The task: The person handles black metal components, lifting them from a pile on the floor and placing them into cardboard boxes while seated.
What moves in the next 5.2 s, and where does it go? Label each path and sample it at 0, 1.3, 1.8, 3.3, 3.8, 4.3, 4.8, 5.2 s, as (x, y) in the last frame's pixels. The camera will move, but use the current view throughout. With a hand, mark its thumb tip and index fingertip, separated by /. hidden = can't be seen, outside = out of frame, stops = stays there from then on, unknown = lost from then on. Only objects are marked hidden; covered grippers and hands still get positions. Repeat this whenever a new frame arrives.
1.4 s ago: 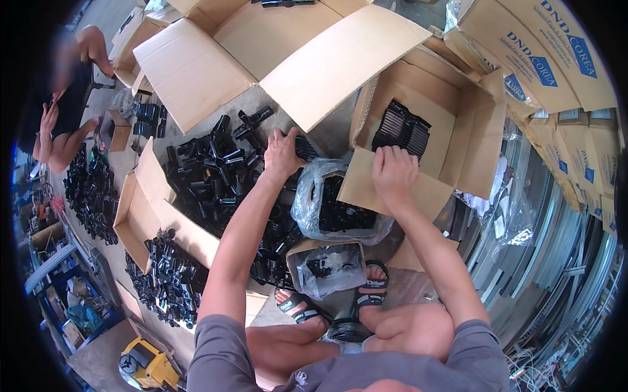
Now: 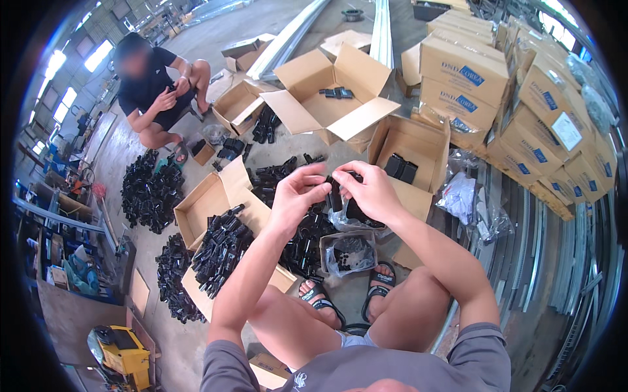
black T-shaped metal pipe joint: (335, 190) (338, 195) (338, 201) (300, 169) (307, 172) (327, 185) (338, 187) (341, 188)
left hand: (329, 188)/(322, 170) (346, 218)/(354, 200) (349, 220)/(355, 207) (309, 177)/(304, 174) (318, 182)/(316, 176) (339, 205)/(335, 192) (350, 204)/(344, 191) (351, 203)/(343, 195)
right hand: (335, 175)/(338, 173) (352, 180)/(350, 178) (352, 188)/(352, 187) (381, 215)/(382, 209) (349, 177)/(345, 178) (348, 185)/(347, 179) (352, 187)/(350, 182) (355, 185)/(352, 184)

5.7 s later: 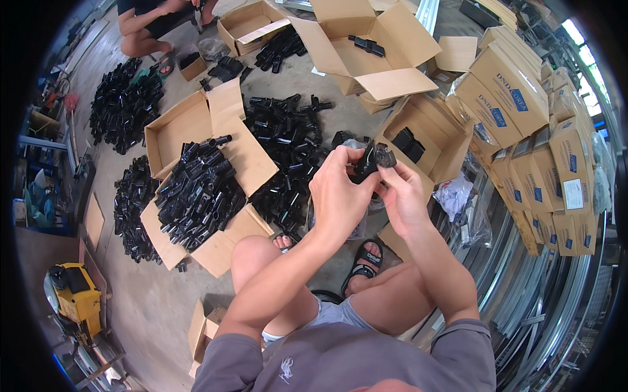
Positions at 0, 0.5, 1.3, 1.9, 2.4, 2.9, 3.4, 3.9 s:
black T-shaped metal pipe joint: (371, 159) (377, 154) (335, 130) (340, 127) (348, 131) (341, 132) (347, 139) (366, 146)
left hand: (378, 173)/(360, 156) (369, 162)/(366, 151) (344, 135)/(358, 133) (330, 133)/(340, 127) (338, 138)/(353, 137) (335, 137)/(346, 134) (340, 149)/(348, 142) (362, 162)/(354, 149)
right hand: (389, 161)/(376, 158) (386, 161)/(375, 155) (341, 216)/(342, 213) (327, 215)/(331, 216) (324, 222)/(330, 220) (333, 208)/(331, 203) (388, 148)/(382, 140) (374, 161)/(375, 155)

